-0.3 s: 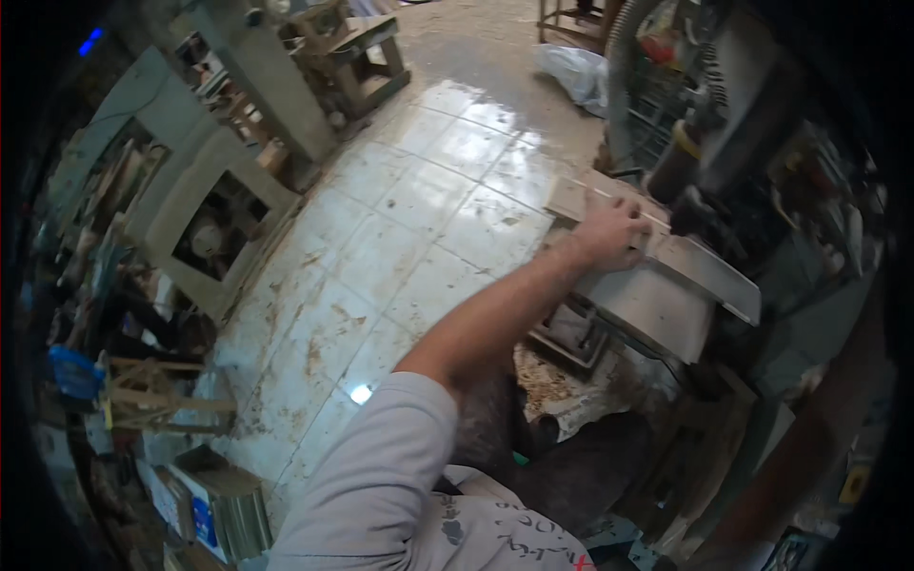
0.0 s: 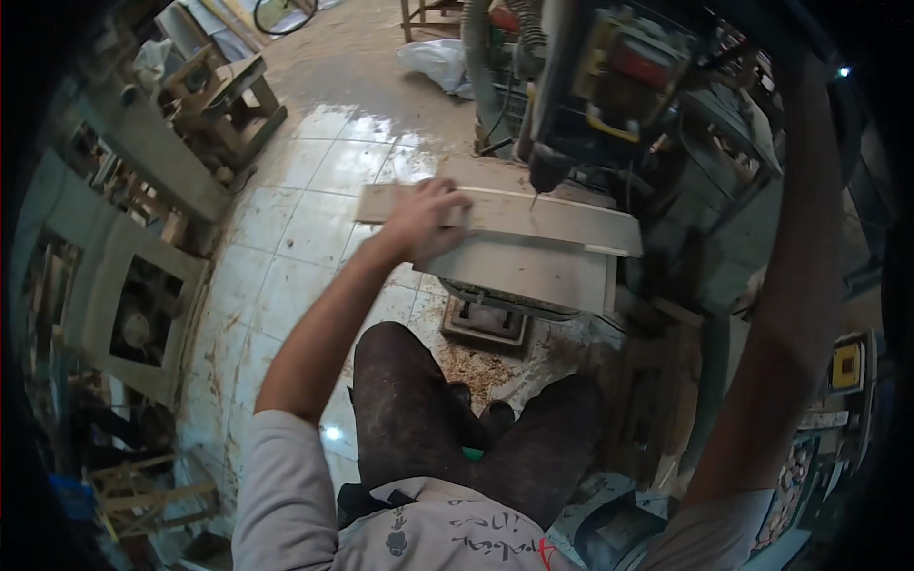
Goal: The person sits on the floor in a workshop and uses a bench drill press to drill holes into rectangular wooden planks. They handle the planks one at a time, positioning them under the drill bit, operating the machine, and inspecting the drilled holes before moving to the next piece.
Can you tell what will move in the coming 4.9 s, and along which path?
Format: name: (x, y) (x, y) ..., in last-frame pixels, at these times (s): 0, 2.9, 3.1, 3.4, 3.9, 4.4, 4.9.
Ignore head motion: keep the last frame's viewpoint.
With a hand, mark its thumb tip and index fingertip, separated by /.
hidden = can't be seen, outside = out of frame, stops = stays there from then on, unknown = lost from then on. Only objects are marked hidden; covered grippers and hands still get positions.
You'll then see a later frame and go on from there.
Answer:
wooden template board with edge tabs: (503, 218) (405, 244) (404, 244) (406, 245) (405, 242) (403, 242) (432, 295)
drill press feed lever: (743, 51) (760, 91) (763, 115) (764, 153) (712, 234) (742, 72) hidden
left hand: (463, 234)/(463, 208) (474, 243)/(482, 211) (475, 243)/(482, 211) (476, 244)/(484, 211) (477, 243)/(484, 213) (480, 242)/(487, 211) (460, 308)/(472, 264)

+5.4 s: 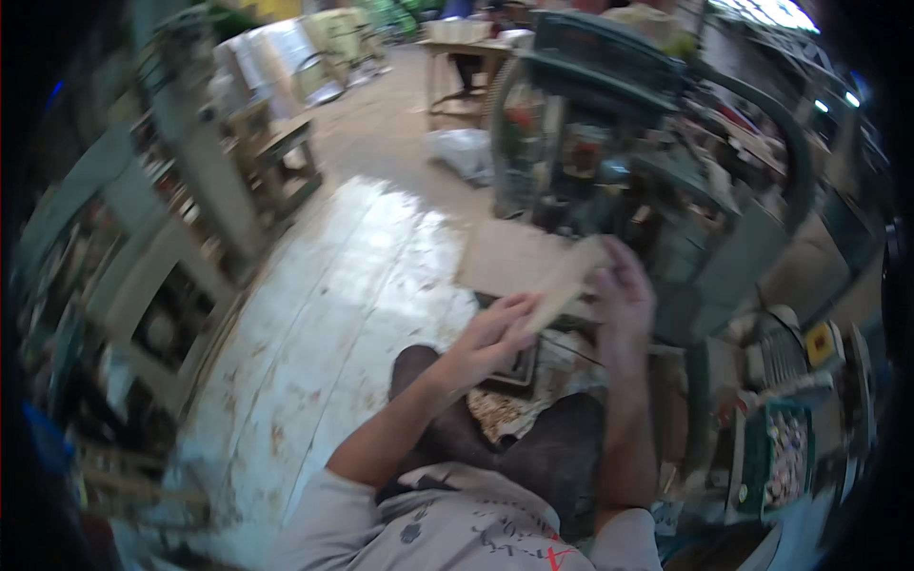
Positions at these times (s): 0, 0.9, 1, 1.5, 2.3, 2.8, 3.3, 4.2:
wooden template board with edge tabs: (540, 307) (480, 355) (466, 347) (374, 317) (382, 324) (371, 335) (382, 324) (350, 337)
plain rectangular wooden plank: hidden hidden hidden hidden hidden (415, 342) (487, 364) (617, 495)
left hand: (530, 337)/(538, 298) (498, 338)/(508, 262) (507, 321)/(496, 234) (329, 247)/(357, 232) (366, 334)/(399, 330) (358, 318)/(387, 325) (362, 315)/(398, 317) (323, 312)/(350, 305)
right hand: (599, 271)/(609, 239) (533, 276)/(547, 228) (505, 265)/(521, 221) (431, 442)/(440, 396) (430, 446)/(442, 417) (483, 464)/(470, 435) (576, 486)/(521, 474) (591, 556)/(592, 546)

